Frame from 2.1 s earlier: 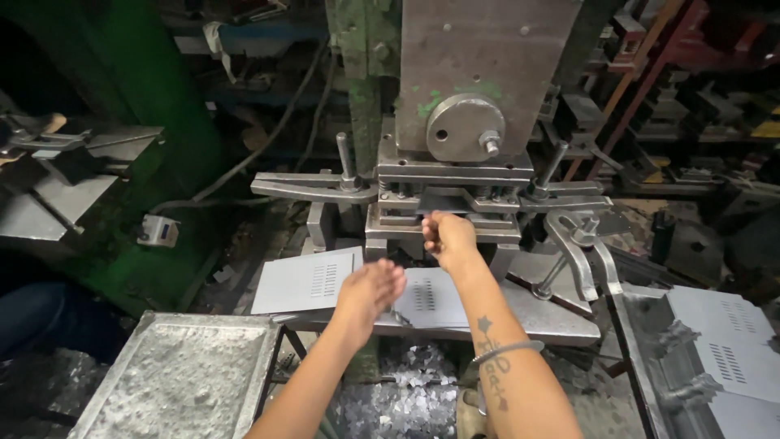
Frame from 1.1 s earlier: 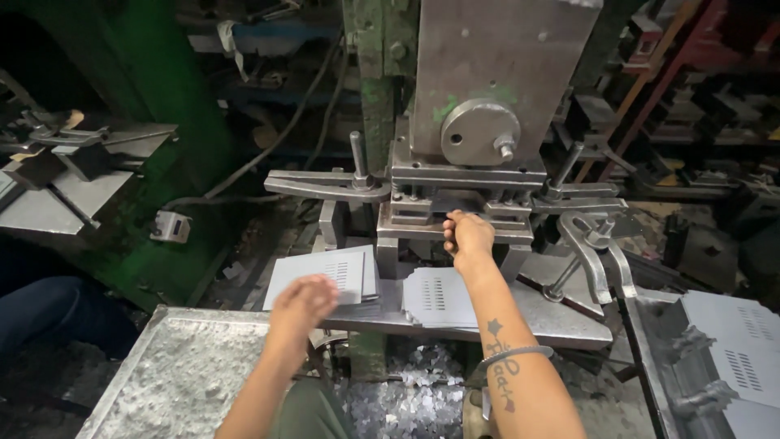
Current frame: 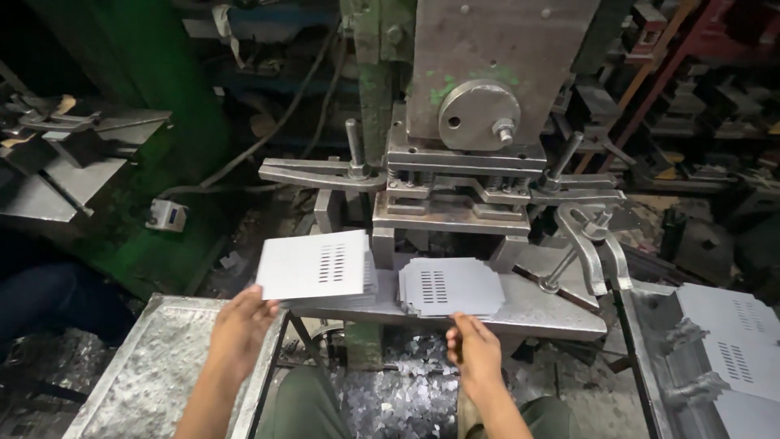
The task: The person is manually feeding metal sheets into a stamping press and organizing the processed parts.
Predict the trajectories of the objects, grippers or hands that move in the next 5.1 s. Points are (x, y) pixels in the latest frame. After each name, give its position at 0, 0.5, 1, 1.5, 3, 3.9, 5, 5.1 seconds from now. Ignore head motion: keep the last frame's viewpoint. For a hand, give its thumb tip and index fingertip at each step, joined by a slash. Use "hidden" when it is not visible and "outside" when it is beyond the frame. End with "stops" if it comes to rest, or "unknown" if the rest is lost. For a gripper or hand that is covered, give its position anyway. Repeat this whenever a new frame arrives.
gray slotted metal sheet: (312, 266) (454, 233) (455, 197) (454, 197) (454, 197) (445, 277) (456, 193) (455, 192)
left hand: (257, 294)/(264, 288) (398, 240)/(403, 239) (368, 297)/(384, 300) (364, 314)/(382, 317) (351, 323)/(369, 326) (400, 244)/(402, 248) (366, 317)/(372, 312) (356, 316)/(365, 311)
right hand: (461, 316)/(453, 320) (450, 259)/(443, 259) (447, 206)/(440, 209) (452, 205)/(446, 208) (452, 205)/(446, 205) (484, 264)/(476, 278) (446, 201)/(440, 204) (448, 201)/(442, 203)

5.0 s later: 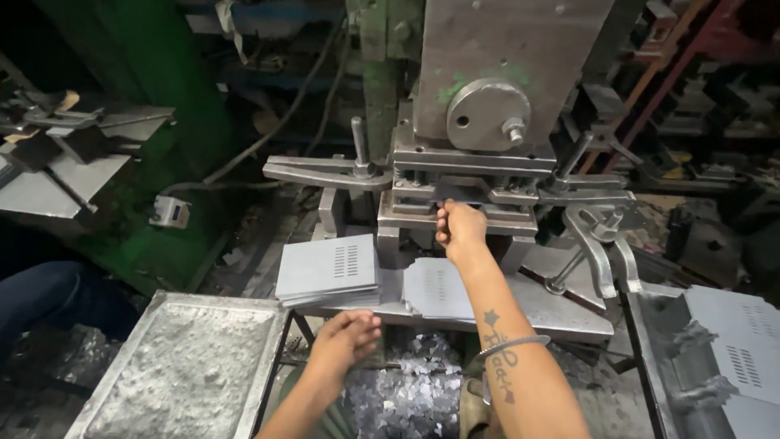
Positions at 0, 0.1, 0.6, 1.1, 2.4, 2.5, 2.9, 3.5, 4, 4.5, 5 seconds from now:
gray slotted metal sheet: (461, 195) (459, 195) (463, 199) (462, 198) (452, 290) stops
gray slotted metal sheet: (327, 266) (327, 266) (327, 266) (327, 266) (302, 278) (299, 274) (438, 246) (455, 201) (457, 200) (459, 198) (453, 236)
left hand: (369, 320)/(374, 316) (359, 319)/(367, 314) (331, 297)/(338, 292) (270, 273)/(256, 276) (260, 317)/(264, 314) (253, 316)/(258, 315) (380, 272)/(383, 271) (379, 282)/(388, 287) (375, 300)/(386, 299) (357, 305)/(371, 304) (357, 301)/(371, 302)
right hand: (450, 203)/(444, 205) (452, 203)/(446, 204) (462, 206)/(456, 207) (459, 206)/(455, 210) (476, 320)/(462, 333) (473, 322)/(458, 335) (441, 302)/(435, 284) (446, 208)/(441, 211) (455, 207)/(449, 209) (455, 206)/(449, 208) (475, 252)/(469, 264)

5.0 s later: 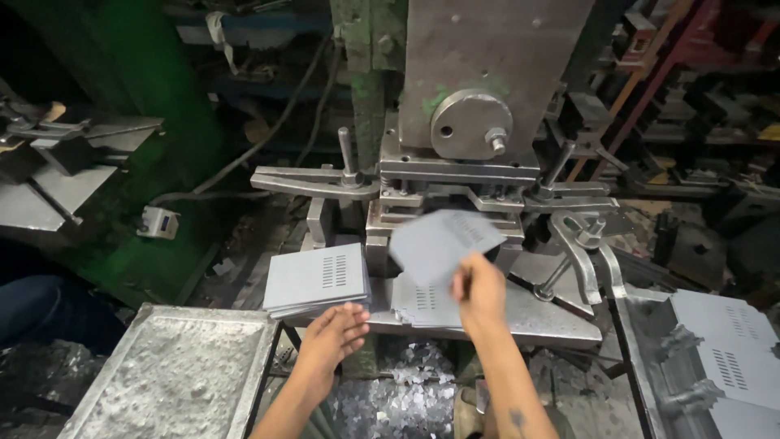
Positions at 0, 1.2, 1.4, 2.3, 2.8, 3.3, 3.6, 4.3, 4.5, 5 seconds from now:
gray slotted metal sheet: (445, 244) (451, 211) (447, 205) (452, 208) (449, 236) (451, 302) (438, 301) stops
gray slotted metal sheet: (314, 276) (314, 276) (314, 276) (314, 276) (314, 276) (316, 282) (286, 274) (445, 234) (448, 212) (443, 205)
left hand: (349, 310)/(364, 311) (385, 283)/(391, 282) (365, 311)/(373, 306) (343, 308)/(354, 304) (306, 308)/(311, 303) (261, 297)/(266, 301) (220, 284)/(229, 292) (380, 254)/(387, 255) (363, 302)/(370, 300) (337, 326)/(350, 324)
right hand: (467, 260)/(461, 272) (438, 221)/(437, 221) (440, 215)/(434, 215) (449, 216)/(447, 216) (458, 254)/(451, 255) (459, 330)/(451, 333) (457, 327)/(445, 340) (439, 241)/(433, 244) (438, 220)/(437, 220) (449, 213)/(443, 215)

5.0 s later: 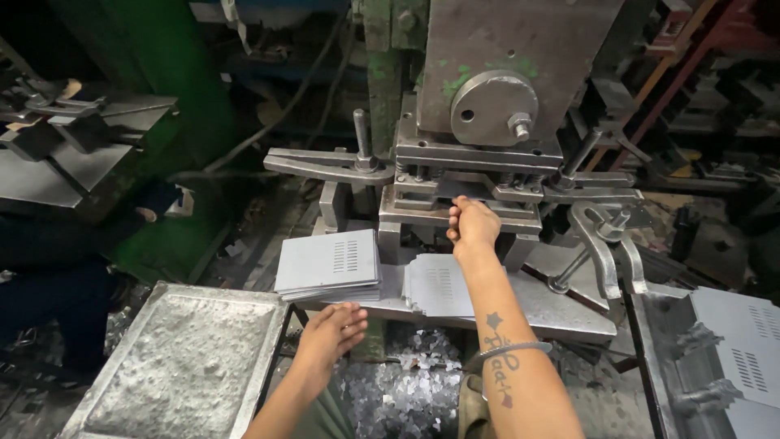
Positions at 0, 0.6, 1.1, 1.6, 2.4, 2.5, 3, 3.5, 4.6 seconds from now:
gray slotted metal sheet: (463, 189) (466, 191) (468, 214) (445, 332) (460, 202) (466, 193) (464, 189) (465, 191) (475, 265)
gray slotted metal sheet: (325, 260) (325, 260) (325, 260) (325, 260) (325, 260) (325, 260) (325, 260) (330, 259) (259, 278)
left hand: (347, 309)/(360, 307) (351, 312)/(363, 312) (336, 310)/(349, 306) (396, 285)/(403, 289) (383, 258)/(385, 256) (363, 272)/(364, 268) (281, 269)/(267, 265) (279, 277)/(274, 284) (204, 297)/(209, 291)
right hand: (464, 199)/(458, 200) (466, 199)/(459, 200) (479, 225)/(477, 233) (483, 315)/(486, 323) (451, 211)/(449, 210) (452, 204)/(450, 202) (457, 201)/(457, 200) (462, 200)/(458, 203) (477, 298)/(477, 302)

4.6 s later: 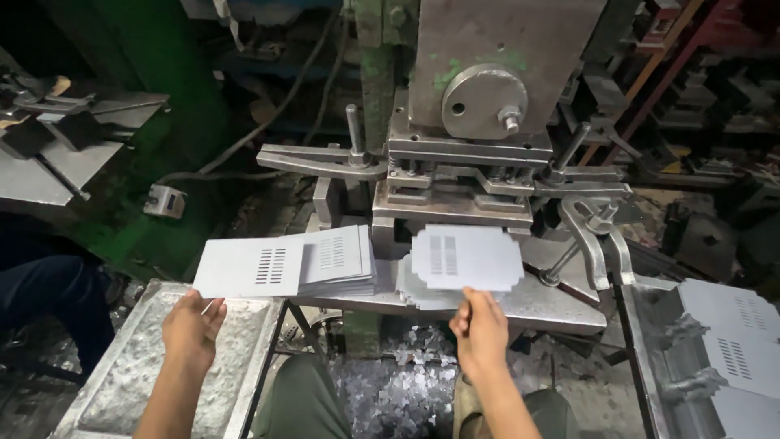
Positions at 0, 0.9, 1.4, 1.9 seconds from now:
gray slotted metal sheet: (467, 257) (443, 278) stops
gray slotted metal sheet: (249, 267) (450, 207) (458, 182) (458, 182)
left hand: (196, 294)/(201, 288) (396, 227)/(403, 224) (360, 340)/(374, 337) (324, 359)/(333, 358)
right hand: (469, 290)/(469, 294) (451, 218)/(442, 223) (452, 190)/(444, 194) (460, 191)/(453, 193)

